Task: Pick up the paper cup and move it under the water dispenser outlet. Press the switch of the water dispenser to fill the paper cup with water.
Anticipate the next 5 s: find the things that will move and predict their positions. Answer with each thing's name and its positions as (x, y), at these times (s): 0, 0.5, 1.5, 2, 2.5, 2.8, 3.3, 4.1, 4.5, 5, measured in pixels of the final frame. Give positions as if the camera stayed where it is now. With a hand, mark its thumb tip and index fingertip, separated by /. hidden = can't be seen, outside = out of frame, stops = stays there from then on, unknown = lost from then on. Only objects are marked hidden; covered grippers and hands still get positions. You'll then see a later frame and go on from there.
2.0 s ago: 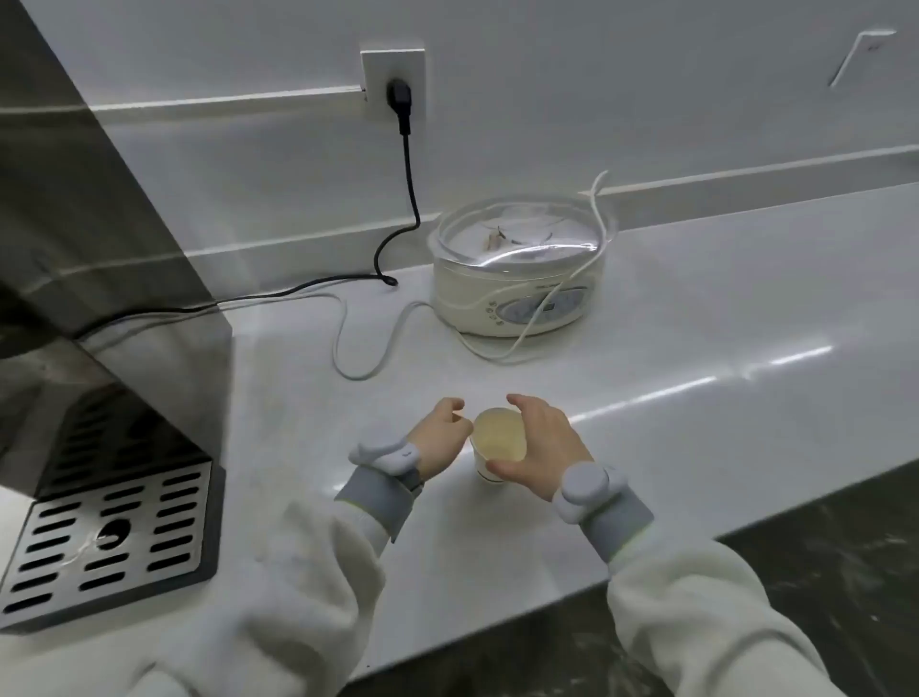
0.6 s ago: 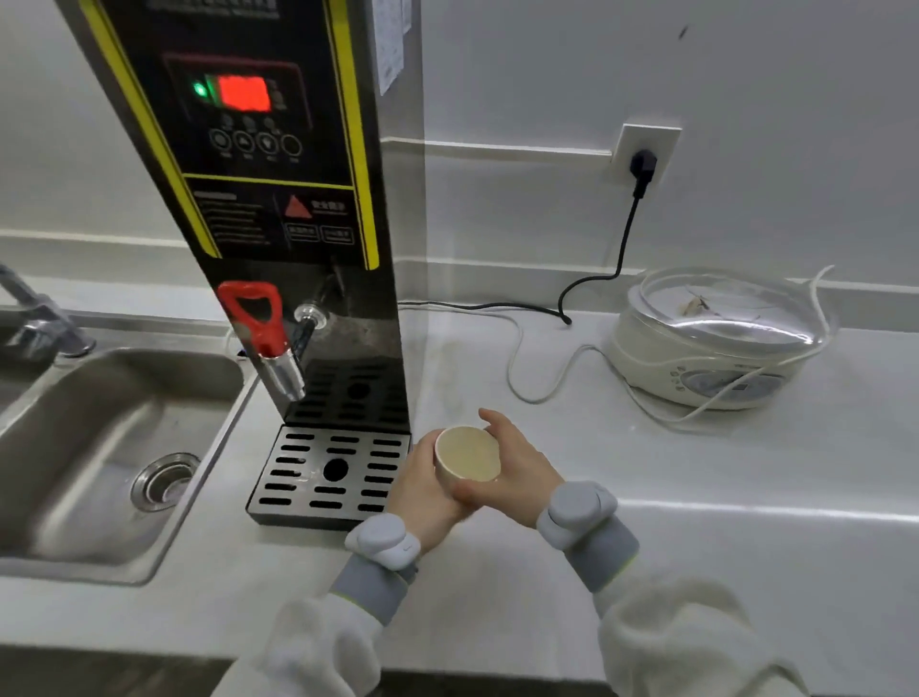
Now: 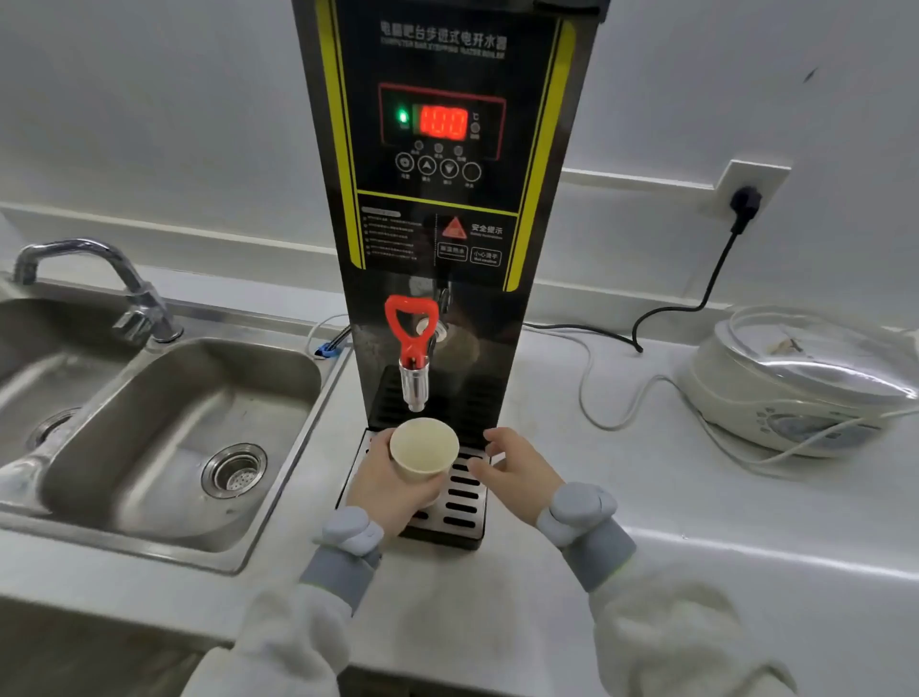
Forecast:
white paper cup: (424, 451) (414, 447) (404, 466) stops
left hand: (453, 477)/(412, 433) (441, 472)/(408, 425) (397, 339)/(381, 283) (405, 299)/(415, 296) (400, 310)/(408, 306) stops
right hand: (468, 455)/(483, 427) (455, 448)/(469, 428) (444, 319)/(433, 307) (413, 304)/(409, 298) (409, 315)/(408, 308) stops

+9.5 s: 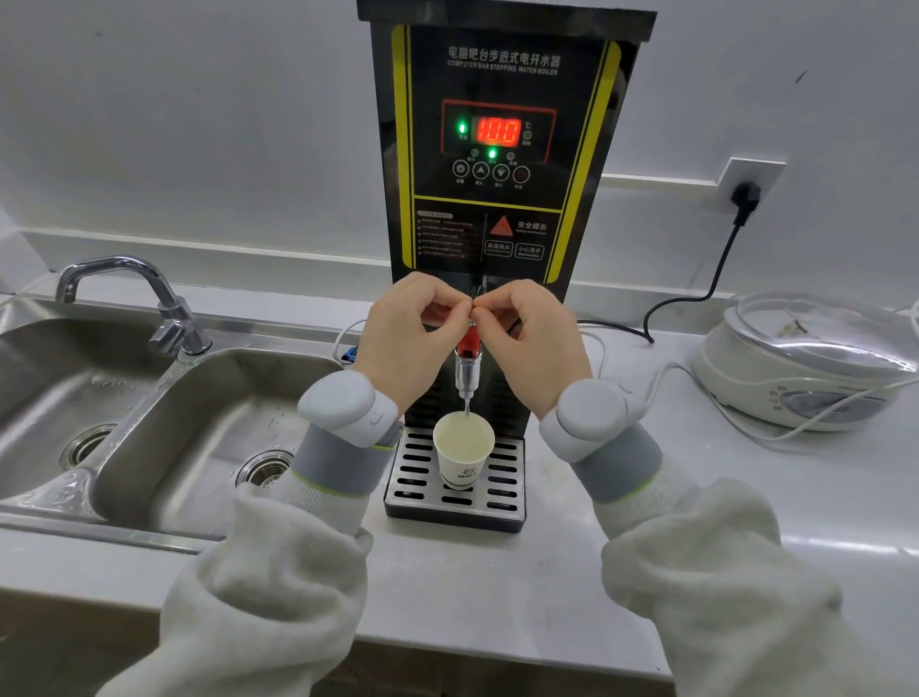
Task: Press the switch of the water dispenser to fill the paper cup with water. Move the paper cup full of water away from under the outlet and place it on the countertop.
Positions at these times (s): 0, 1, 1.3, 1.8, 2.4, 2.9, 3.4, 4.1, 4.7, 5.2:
white paper cup: (462, 448) (462, 448) (462, 448) (462, 448) (460, 438) (459, 438) (462, 455) (528, 472) (613, 440) (611, 404)
left hand: (466, 302)/(469, 299) (466, 302)/(468, 300) (458, 292)/(466, 279) (407, 361)/(420, 347) (413, 419)/(423, 423) (417, 413)/(428, 413) (418, 430)/(426, 435) (483, 444)/(490, 451) (580, 414)/(581, 422) (597, 383)/(591, 388)
right hand: (474, 308)/(470, 303) (474, 307)/(470, 302) (487, 302)/(476, 285) (502, 394)/(508, 366) (442, 463)/(471, 398) (444, 460)/(470, 399) (448, 479)/(474, 403) (513, 495)/(535, 416) (595, 457)/(616, 393) (594, 419)/(615, 370)

